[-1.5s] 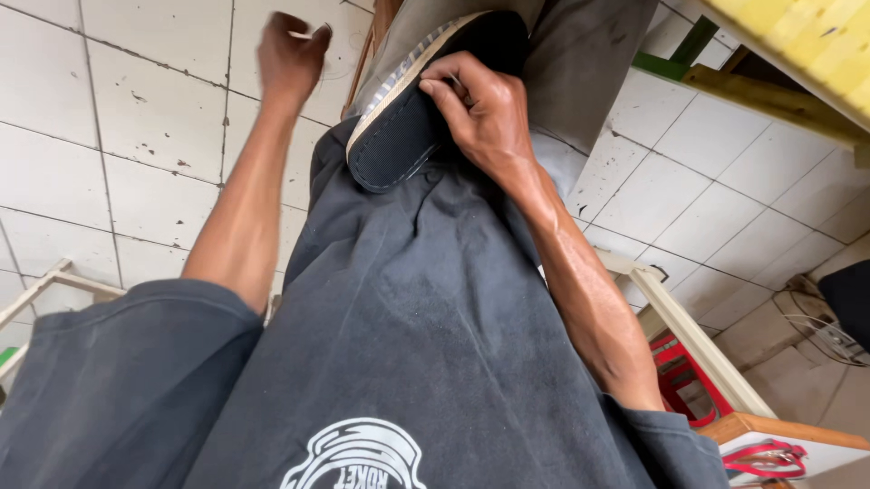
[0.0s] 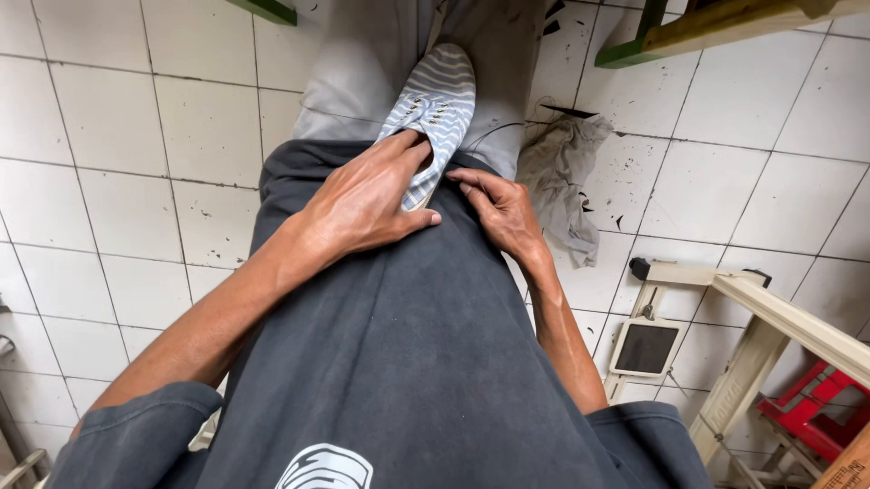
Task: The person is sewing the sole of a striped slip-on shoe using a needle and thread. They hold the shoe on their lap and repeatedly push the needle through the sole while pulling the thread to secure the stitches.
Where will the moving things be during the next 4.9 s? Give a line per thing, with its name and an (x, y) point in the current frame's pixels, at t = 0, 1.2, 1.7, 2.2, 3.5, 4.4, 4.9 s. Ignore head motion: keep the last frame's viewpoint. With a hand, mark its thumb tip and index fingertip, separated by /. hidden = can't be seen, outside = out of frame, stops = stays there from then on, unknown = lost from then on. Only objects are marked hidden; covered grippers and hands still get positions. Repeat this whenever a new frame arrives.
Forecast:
blue and white striped shoe: (432, 120) (345, 90) (351, 92) (358, 90) (354, 85) (342, 63) (339, 47)
stitching awl needle: hidden (536, 100) (386, 101) (346, 101) (341, 76) (350, 91) hidden
black sewing thread: (492, 130) (476, 150) (440, 116) (441, 106) (441, 106) (441, 106) (394, 77)
left hand: (438, 223)/(428, 151) (313, 149)/(328, 119) (313, 147)/(328, 122) (320, 144)/(333, 121) (326, 130)/(338, 107) (328, 100)/(337, 80) (335, 80)/(348, 52)
right hand: (462, 185)/(449, 171) (519, 110)/(536, 63) (372, 110)/(368, 73) (345, 112)/(340, 95) (348, 89)/(339, 77) (353, 96)/(357, 90) (375, 93)/(376, 81)

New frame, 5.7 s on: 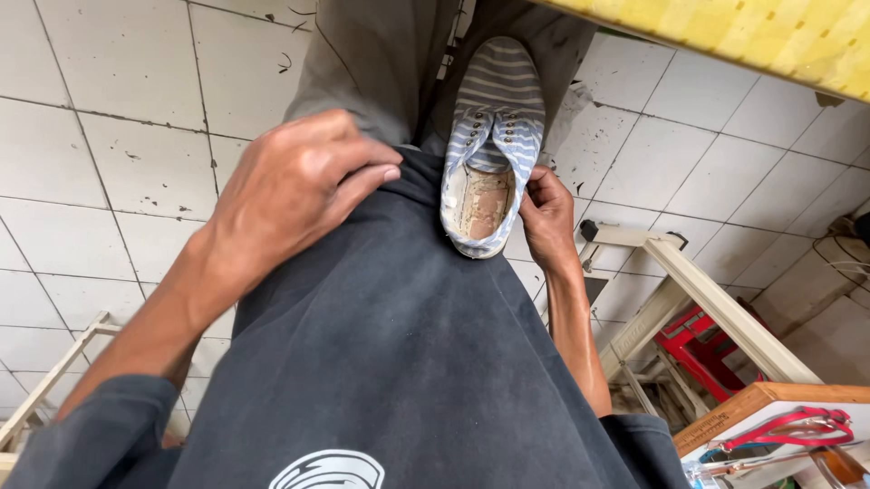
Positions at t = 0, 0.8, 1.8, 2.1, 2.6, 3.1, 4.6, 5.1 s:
blue and white striped shoe: (492, 144) (491, 145) (454, 155) (462, 150) (478, 168) (476, 171) (495, 152) (489, 151)
stitching awl needle: hidden hidden (496, 194) (495, 195) (504, 207) (505, 215) (509, 225) (502, 219)
black sewing thread: (337, 61) (313, 68) outside outside outside outside (326, 113) (328, 119)
left hand: (395, 172)/(393, 159) (391, 187)/(378, 185) (428, 180)/(407, 192) (444, 173)/(460, 184) (450, 188)/(473, 197) (461, 209)/(454, 215) (448, 193)/(460, 145) (427, 136)/(424, 158)
right hand: (511, 182)/(511, 174) (510, 182)/(514, 169) (468, 206)/(487, 196) (460, 207)/(495, 200) (472, 214)/(495, 209) (467, 219)/(491, 221) (482, 213)/(491, 211) (476, 212)/(482, 216)

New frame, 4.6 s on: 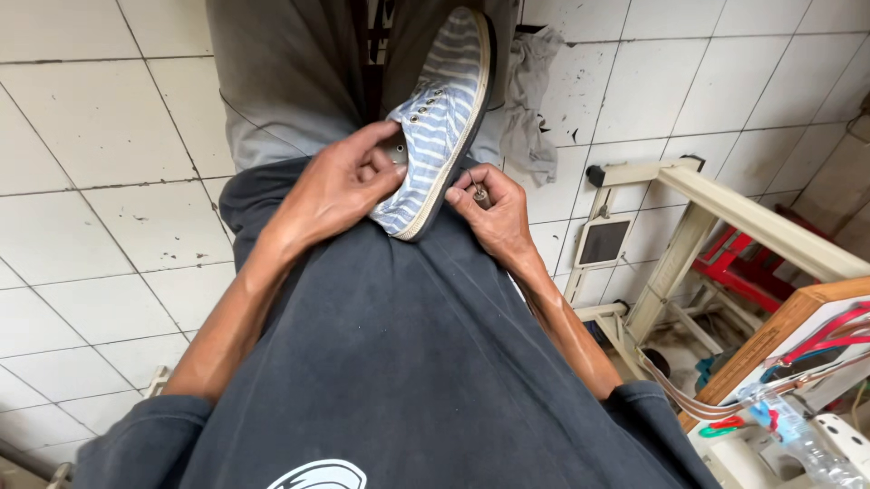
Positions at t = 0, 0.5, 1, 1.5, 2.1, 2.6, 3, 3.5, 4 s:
blue and white striped shoe: (439, 125) (429, 125) (422, 116) (413, 114) (308, 153) stops
stitching awl needle: (477, 194) (466, 190) (458, 186) (477, 207) (353, 166) (386, 200) (355, 194) (347, 186) (350, 189)
black sewing thread: (265, 132) (267, 136) (356, 151) (432, 164) (332, 183) (335, 182) (327, 188) stops
left hand: (399, 178)/(400, 127) (356, 128)/(362, 151) (417, 160)/(386, 171) (382, 126)/(358, 164) (281, 180)/(266, 219) (282, 178)/(265, 215) stops
right hand: (447, 190)/(457, 185) (437, 190)/(445, 192) (438, 180)/(442, 193) (453, 200)/(459, 220) (359, 172)/(357, 196) (385, 206)/(389, 201) (361, 201)/(367, 196) (352, 192)/(355, 194) (351, 196)/(352, 197)

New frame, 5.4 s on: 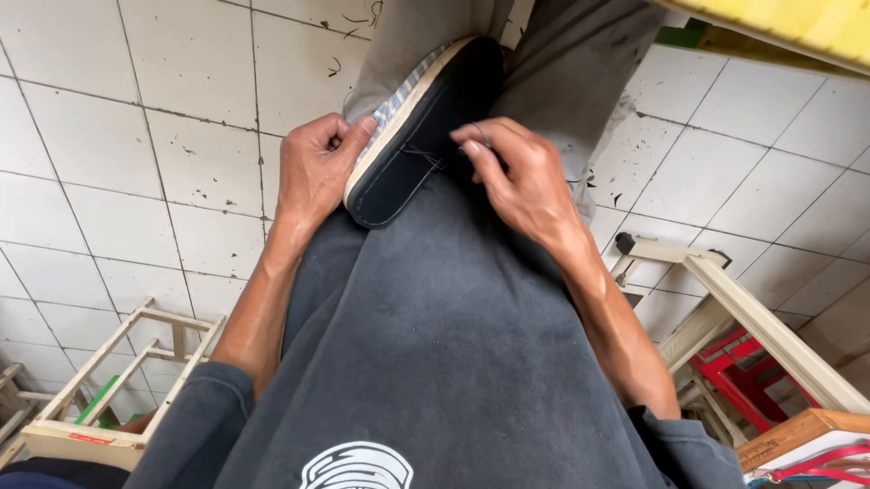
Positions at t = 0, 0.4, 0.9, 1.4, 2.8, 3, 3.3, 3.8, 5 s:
blue and white striped shoe: (421, 128) (422, 125) (409, 129) (401, 122) (398, 112) (398, 113) (446, 146) (505, 162) (509, 166)
stitching awl needle: (476, 144) (445, 141) (452, 126) (449, 116) hidden hidden hidden (544, 223) (551, 220)
black sewing thread: (427, 156) (420, 152) (368, 143) (322, 134) hidden hidden hidden hidden (372, 112)
left hand: (370, 122)/(357, 154) (375, 118)/(360, 153) (369, 117)/(345, 154) (318, 140)/(313, 162) (345, 37)/(346, 48) (350, 31)/(346, 46) (312, 29)/(324, 57) (481, 142)/(485, 108) (494, 158)/(500, 148)
right hand: (468, 143)/(453, 140) (443, 148)/(441, 171) (418, 121)/(421, 117) (411, 109)/(416, 105) (404, 107)/(408, 106) (406, 111)/(408, 109) (478, 183)/(476, 180) (525, 216)/(524, 219) (527, 210)/(526, 210)

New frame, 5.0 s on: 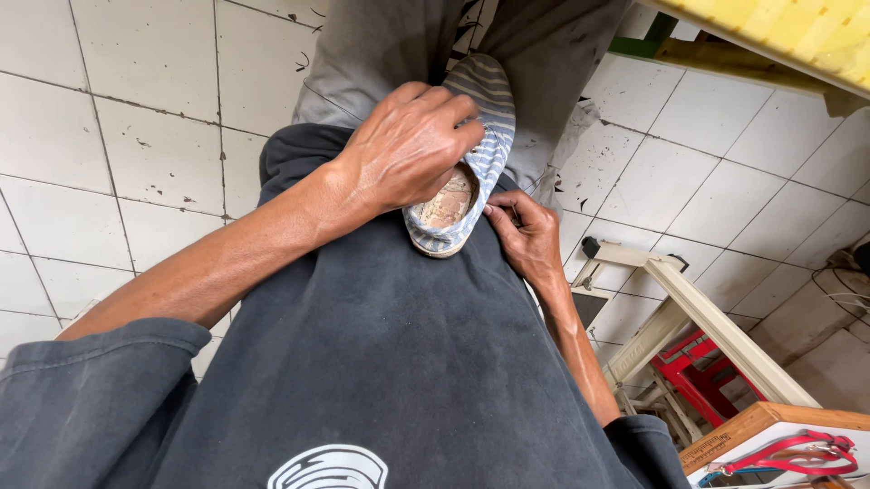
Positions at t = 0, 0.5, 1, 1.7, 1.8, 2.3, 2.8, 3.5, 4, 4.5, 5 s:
blue and white striped shoe: (469, 160) (465, 162) (462, 153) (468, 141) (471, 139) (452, 131) (351, 112) (358, 114) stops
stitching awl needle: (511, 216) (510, 216) (509, 211) (511, 211) (514, 213) (508, 216) (470, 174) (444, 176) (359, 150) (367, 146) (392, 144)
black sewing thread: (326, 98) (321, 94) (446, 164) hidden hidden hidden (411, 162) (386, 158) (354, 152) (354, 152) hidden
left hand: (453, 150)/(458, 140) (460, 97)/(453, 117) (482, 58)/(471, 54) (507, 187)/(469, 161) (502, 194)/(468, 172) (424, 156)/(434, 170) (322, 132)/(343, 126) (332, 152)/(336, 131) (330, 149)/(336, 130) (332, 148)/(337, 128) (347, 166)/(353, 141)
right hand: (487, 205)/(486, 206) (487, 207)/(486, 208) (485, 204)/(484, 204) (486, 202)/(489, 207) (487, 201)/(488, 202) (469, 204)/(469, 196) (450, 161)/(455, 134) (436, 181)/(433, 147) (380, 180)/(363, 147) (390, 170)/(371, 143) (409, 165)/(401, 148)

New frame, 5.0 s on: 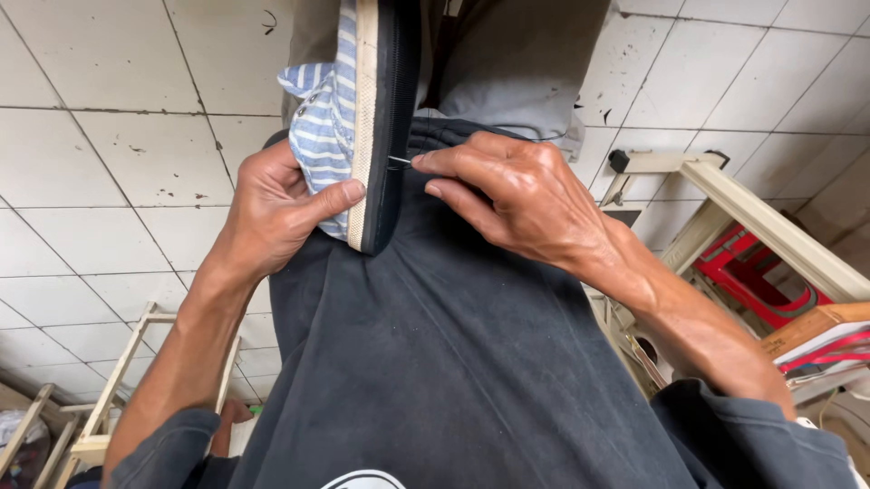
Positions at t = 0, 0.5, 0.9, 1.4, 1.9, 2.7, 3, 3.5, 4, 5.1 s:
blue and white striped shoe: (360, 120) (344, 107) (339, 105) (347, 92) (514, 65) (540, 93) (543, 89) (539, 87) (538, 85) (524, 100)
stitching awl needle: (408, 162) (385, 151) (367, 142) (406, 144) (563, 147) (597, 146) (591, 138) (587, 138) (576, 134) (560, 145)
left hand: (361, 185)/(360, 154) (355, 176)/(354, 138) (349, 170)/(344, 134) (358, 173)/(342, 152) (517, 174)/(490, 154) (479, 118)/(472, 118) (469, 81)/(470, 96) (455, 71)/(473, 84) (497, 121)/(511, 116) (497, 144)/(480, 163)
right hand: (432, 182)/(419, 163) (399, 162)/(405, 157) (376, 148)/(380, 151) (372, 159)/(368, 147) (523, 146)/(526, 129) (565, 147)/(562, 132) (567, 143)/(566, 126) (563, 140)/(561, 125) (551, 149)/(555, 132) (529, 153)/(518, 119)

